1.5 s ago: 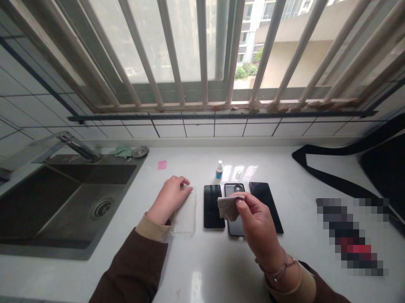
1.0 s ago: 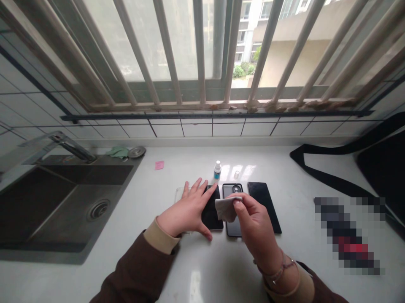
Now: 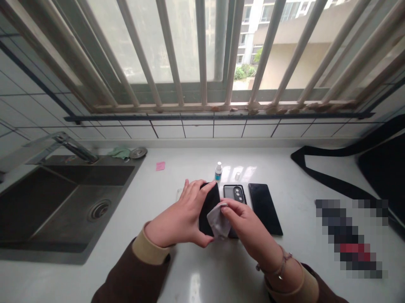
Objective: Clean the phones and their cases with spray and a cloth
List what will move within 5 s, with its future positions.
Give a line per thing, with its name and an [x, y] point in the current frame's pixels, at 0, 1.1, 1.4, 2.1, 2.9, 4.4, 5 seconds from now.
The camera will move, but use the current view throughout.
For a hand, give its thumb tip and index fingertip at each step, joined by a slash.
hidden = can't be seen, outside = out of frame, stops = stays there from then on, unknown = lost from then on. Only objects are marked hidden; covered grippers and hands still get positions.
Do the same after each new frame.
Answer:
grey cleaning cloth: [219, 221] [219, 222] [241, 186] [209, 208] [221, 210] [236, 195] [207, 217]
pink smartphone: [209, 209] [207, 212] [215, 221] [211, 220] [204, 208] [204, 209] [196, 205]
left hand: [211, 242]/[218, 184] [197, 184]/[220, 188] [206, 191]/[228, 199] [203, 192]/[221, 197] [194, 186]/[212, 189] [193, 183]/[216, 187] [185, 184]/[206, 184]
right hand: [221, 206]/[215, 210] [224, 203]/[217, 208] [244, 197]/[238, 181] [217, 220]/[202, 212] [233, 207]/[222, 196] [245, 191]/[235, 187] [219, 230]/[204, 224]

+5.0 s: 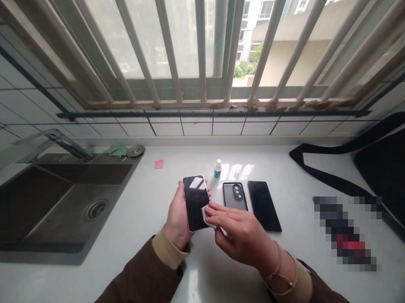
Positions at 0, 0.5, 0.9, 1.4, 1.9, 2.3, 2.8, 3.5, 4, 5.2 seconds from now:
grey cleaning cloth: [208, 215] [240, 196] [206, 207] [223, 212] [224, 196] [236, 196] [218, 197] [222, 201] [210, 221] [219, 195]
pink smartphone: [197, 203] [208, 210] [208, 214] [203, 208] [212, 236] [207, 219] [206, 208] [178, 197] [177, 199] [212, 228]
left hand: [184, 182]/[206, 182] [198, 183]/[220, 189] [201, 185]/[221, 191] [196, 182]/[218, 188] [214, 192]/[239, 230] [204, 185]/[228, 202] [194, 184]/[213, 188] [149, 188]/[177, 175] [170, 201]/[175, 180] [216, 194]/[230, 220]
right hand: [219, 228]/[205, 222] [251, 189]/[240, 186] [217, 220]/[201, 215] [234, 206]/[223, 203] [231, 199]/[219, 196] [242, 191]/[232, 188] [223, 206]/[213, 195] [227, 195]/[217, 193] [213, 210]/[203, 215] [229, 206]/[216, 195]

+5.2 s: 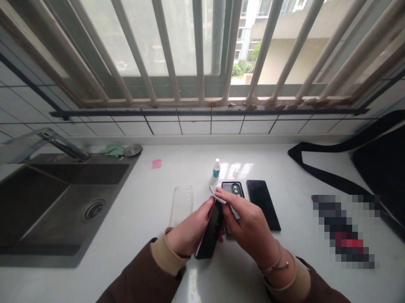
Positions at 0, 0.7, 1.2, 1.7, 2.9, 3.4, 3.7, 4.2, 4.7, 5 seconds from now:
grey cleaning cloth: [217, 195] [211, 203] [218, 200] [222, 194] hidden [233, 189] [234, 191] [225, 193] [228, 192] [224, 193]
pink smartphone: [210, 229] [211, 220] [198, 193] [198, 198] [209, 205] [212, 212] [201, 202] [197, 202] stops
left hand: [214, 194]/[228, 220] [214, 193]/[219, 196] [193, 181]/[195, 181] [201, 197]/[200, 175] [202, 184]/[214, 190] [208, 188]/[225, 200] [195, 182]/[216, 188] [192, 182]/[216, 187] [192, 182]/[214, 184] [191, 181]/[214, 184]
right hand: [227, 206]/[214, 195] [221, 216]/[206, 204] [226, 210]/[214, 195] [224, 195]/[217, 190] unknown

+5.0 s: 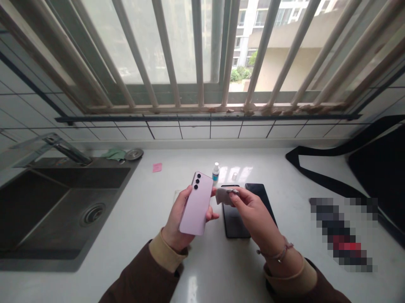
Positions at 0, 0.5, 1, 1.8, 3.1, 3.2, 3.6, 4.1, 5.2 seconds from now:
grey cleaning cloth: [224, 196] [218, 187] [218, 192] [227, 194] [222, 197] [225, 196] [226, 194] [222, 192] [237, 192]
pink smartphone: [196, 205] [191, 200] [191, 202] [193, 202] [195, 205] [195, 205] [196, 204] [213, 218] [207, 211]
left hand: [192, 184]/[213, 188] [186, 183]/[205, 181] [186, 183]/[206, 181] [188, 183]/[211, 185] [190, 186]/[213, 187] [190, 186]/[213, 187] [192, 185]/[212, 185] [212, 195]/[228, 208] [205, 189]/[221, 197]
right hand: [230, 192]/[222, 191] [235, 189]/[233, 185] [224, 196]/[223, 197] [234, 191]/[229, 192] [232, 190]/[222, 189] [233, 190]/[224, 190] [234, 189]/[225, 187] [229, 201]/[219, 187] [243, 184]/[237, 184]

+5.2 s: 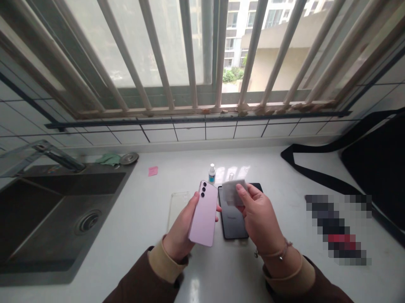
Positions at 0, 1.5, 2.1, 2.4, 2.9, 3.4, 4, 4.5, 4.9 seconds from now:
grey cleaning cloth: [232, 193] [216, 210] [227, 200] [222, 205] [228, 201] [216, 196] [208, 215] [213, 203] [213, 203]
pink smartphone: [203, 214] [197, 202] [208, 218] [208, 212] [203, 210] [215, 232] [190, 205] [177, 212] [176, 214]
left hand: [200, 191]/[217, 199] [192, 193]/[196, 185] [203, 194]/[216, 199] [205, 192]/[211, 195] [198, 189]/[211, 197] [223, 213]/[222, 199] [195, 190]/[191, 182] [186, 201]/[174, 194] [184, 204]/[171, 199]
right hand: [238, 184]/[233, 185] [213, 205]/[205, 203] [228, 192]/[221, 189] [220, 198]/[213, 195] [230, 192]/[225, 191] [225, 202]/[216, 191] [218, 214]/[206, 207] [222, 205]/[213, 199] [222, 204]/[213, 198]

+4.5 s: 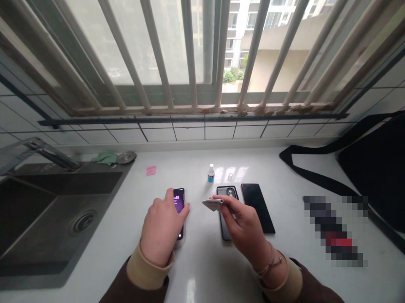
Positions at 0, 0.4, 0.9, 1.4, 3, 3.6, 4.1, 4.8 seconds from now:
grey cleaning cloth: [213, 204] [213, 204] [215, 204] [220, 205] [230, 199] [226, 202] [217, 199] [212, 196]
black-rimmed phone case: [228, 213] [228, 213] [228, 213] [228, 213] hidden [220, 197] [212, 198] [206, 198]
left hand: [184, 202]/[172, 194] [182, 204]/[169, 199] [186, 203]/[173, 200] [194, 198]/[181, 191] unknown
right hand: [221, 206]/[212, 199] [221, 205]/[213, 198] [223, 203]/[214, 197] [225, 200]/[218, 199] [237, 191]/[230, 188] [230, 194]/[225, 192] [226, 203]/[228, 189] [221, 212]/[213, 211]

